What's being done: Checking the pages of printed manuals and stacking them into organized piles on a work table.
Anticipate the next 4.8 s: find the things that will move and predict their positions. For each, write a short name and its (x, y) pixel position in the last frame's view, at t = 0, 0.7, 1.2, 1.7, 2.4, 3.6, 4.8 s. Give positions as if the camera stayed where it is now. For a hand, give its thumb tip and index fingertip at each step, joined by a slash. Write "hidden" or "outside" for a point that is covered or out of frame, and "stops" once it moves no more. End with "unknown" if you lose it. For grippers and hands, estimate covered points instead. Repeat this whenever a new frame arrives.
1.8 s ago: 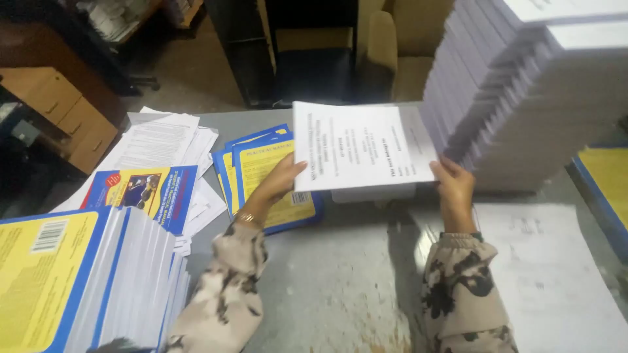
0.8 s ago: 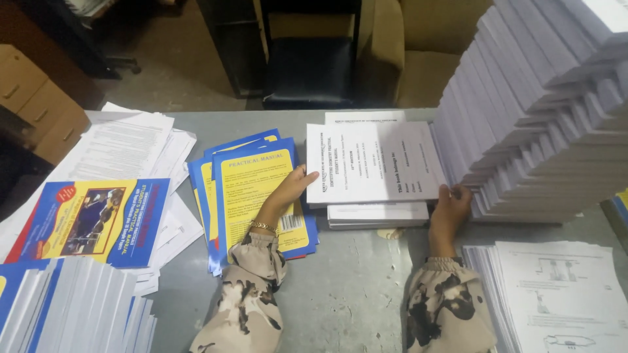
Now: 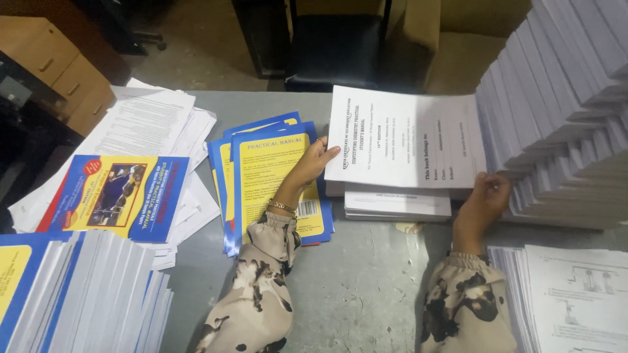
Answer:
white printed page block: (404, 139) (403, 147) (404, 147) (402, 148) (405, 155) stops
white printed page block: (118, 196) (118, 196) (118, 196) (118, 196) (118, 196) (117, 121) (388, 336)
blue, yellow and red front cover with photo: (118, 195) (118, 195) (118, 195) (118, 195) (118, 195) hidden (383, 305)
left hand: (342, 149)/(342, 141) (345, 155)/(338, 147) (346, 157)/(339, 148) (340, 157)/(338, 151) (320, 163)/(315, 153) (114, 90)/(120, 89) (305, 224)/(314, 197)
right hand: (483, 173)/(488, 182) (478, 177)/(485, 179) (475, 178)/(484, 178) (473, 180)/(481, 176) (466, 185)/(466, 192) (455, 344)/(435, 333) outside

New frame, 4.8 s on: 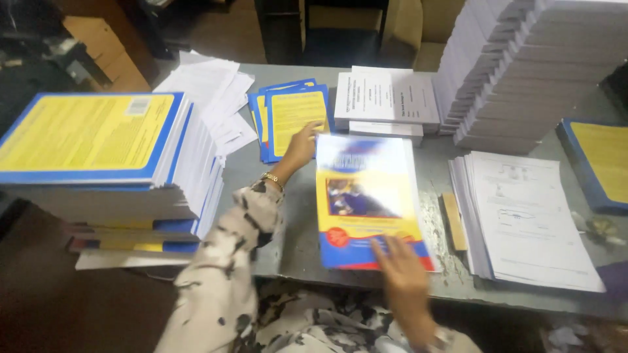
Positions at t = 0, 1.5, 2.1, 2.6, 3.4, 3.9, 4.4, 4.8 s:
white printed page block: (373, 201) (368, 226) (370, 230) (378, 232) stops
blue, yellow and red front cover with photo: (371, 201) (366, 216) (375, 221) (375, 214) (299, 205) (284, 223) (288, 231) (291, 234)
left hand: (317, 140)/(323, 123) (355, 264)/(353, 259) (362, 273)/(351, 270) (342, 251)/(337, 255) (270, 225)/(240, 207) (265, 206)/(255, 211) (261, 218)/(255, 224) (266, 220)/(262, 227)
right hand: (388, 254)/(375, 240) (425, 261)/(426, 249) (415, 258)/(414, 249) (431, 244)/(442, 237) (345, 197)/(350, 177) (357, 195)/(355, 179) stops

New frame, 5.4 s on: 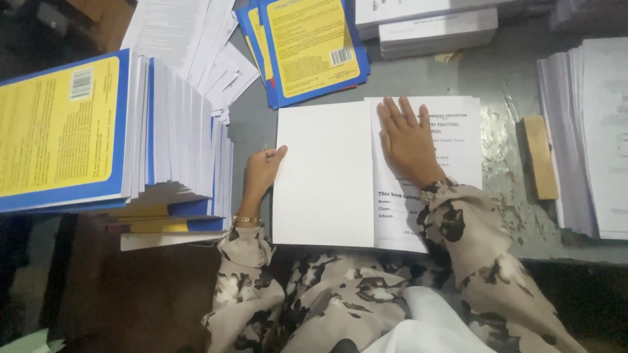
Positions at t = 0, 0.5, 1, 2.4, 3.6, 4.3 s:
white printed page block: (427, 174) (427, 174) (427, 174) (427, 174) (427, 174) (409, 251)
blue, yellow and red front cover with photo: (324, 175) (326, 176) (325, 178) (286, 186) (298, 41) (298, 41)
left hand: (281, 151)/(279, 156) (284, 152)/(280, 158) (281, 157)/(277, 163) (261, 254)/(248, 247) (401, 117)/(396, 82) (314, 249)/(315, 264)
right hand: (382, 130)/(378, 107) (382, 129)/(378, 106) (381, 128)/(379, 105) (381, 131)/(380, 104) (422, 264)/(411, 264) (481, 275)/(478, 262)

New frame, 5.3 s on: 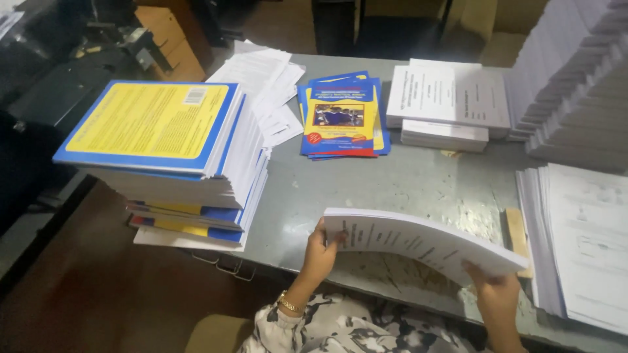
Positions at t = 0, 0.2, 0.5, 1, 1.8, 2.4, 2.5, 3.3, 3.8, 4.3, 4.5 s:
white printed page block: (422, 241) (422, 241) (419, 243) (395, 251) (387, 234) (385, 232) (385, 232) (385, 230) (379, 232) stops
yellow and blue back cover with barcode: hidden hidden hidden (398, 244) (387, 232) (386, 231) (386, 231) (387, 229) (386, 226) stops
left hand: (343, 231)/(341, 219) (351, 236)/(339, 215) (343, 235)/(336, 221) (364, 190)/(365, 178) (369, 187)/(374, 165) (369, 187)/(369, 161) (370, 187)/(365, 171) (360, 164)/(362, 180) (351, 234)/(353, 220) (354, 223)/(358, 215) (351, 221)/(356, 215)
right hand: (464, 262)/(482, 252) (459, 263)/(475, 249) (461, 264)/(476, 249) (424, 298)/(434, 273) (393, 294)/(372, 268) (375, 292)/(371, 265) (375, 290)/(371, 265) (359, 299)/(372, 264) (363, 296)/(373, 264) (368, 290)/(369, 267) (387, 282)/(385, 267)

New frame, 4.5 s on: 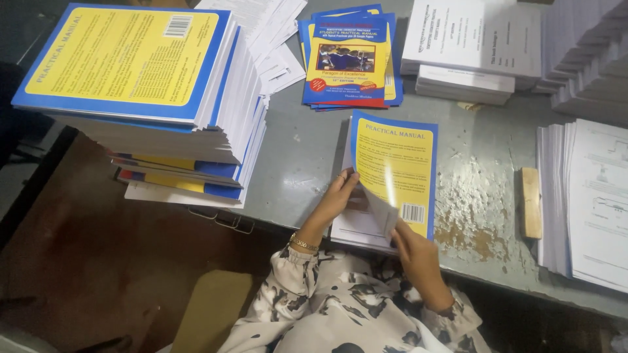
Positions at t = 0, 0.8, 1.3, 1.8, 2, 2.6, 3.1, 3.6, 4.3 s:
yellow and blue back cover with barcode: (394, 176) (394, 174) (398, 178) (407, 178) (411, 171) (495, 177) (509, 197) (513, 210) (537, 58)
left hand: (359, 174)/(364, 167) (365, 175)/(361, 177) (352, 174)/(345, 171) (369, 180)/(349, 165) (361, 183)/(341, 163) (400, 200)/(399, 173) (402, 201)/(398, 174) (401, 201)/(397, 174) (375, 197)/(378, 191)
right hand: (392, 235)/(390, 221) (391, 233)/(396, 228) (392, 227)/(394, 224) (388, 232)/(389, 222) (406, 230)/(401, 230) (503, 253)/(500, 261) (510, 252)/(526, 252) (510, 266)/(515, 267) (475, 156)/(476, 142)

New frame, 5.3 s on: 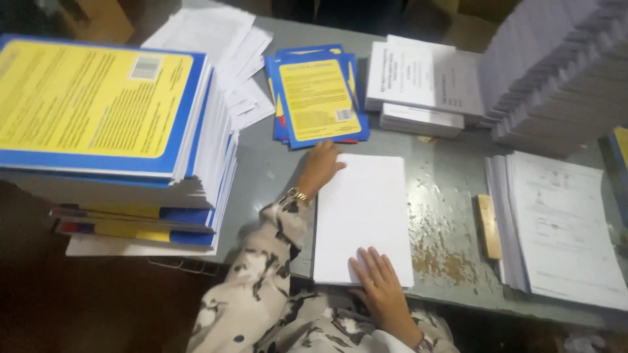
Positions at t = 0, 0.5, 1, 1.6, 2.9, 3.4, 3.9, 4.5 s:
white printed page block: (362, 219) (363, 255) (385, 258) (408, 230) (388, 243) (393, 246) (382, 242) (401, 235)
left hand: (345, 166)/(342, 152) (306, 189)/(320, 193) (320, 210)/(342, 234) (340, 230)/(337, 214) (318, 229)/(311, 215) (319, 232)/(312, 216) (308, 230)/(308, 222) (344, 183)/(350, 174)
right hand: (353, 290)/(351, 259) (431, 280)/(421, 272) (443, 264)/(431, 261) (465, 267)/(475, 244) (522, 277)/(586, 249) (449, 270)/(477, 238) (430, 262)/(430, 252) (448, 267)/(438, 253)

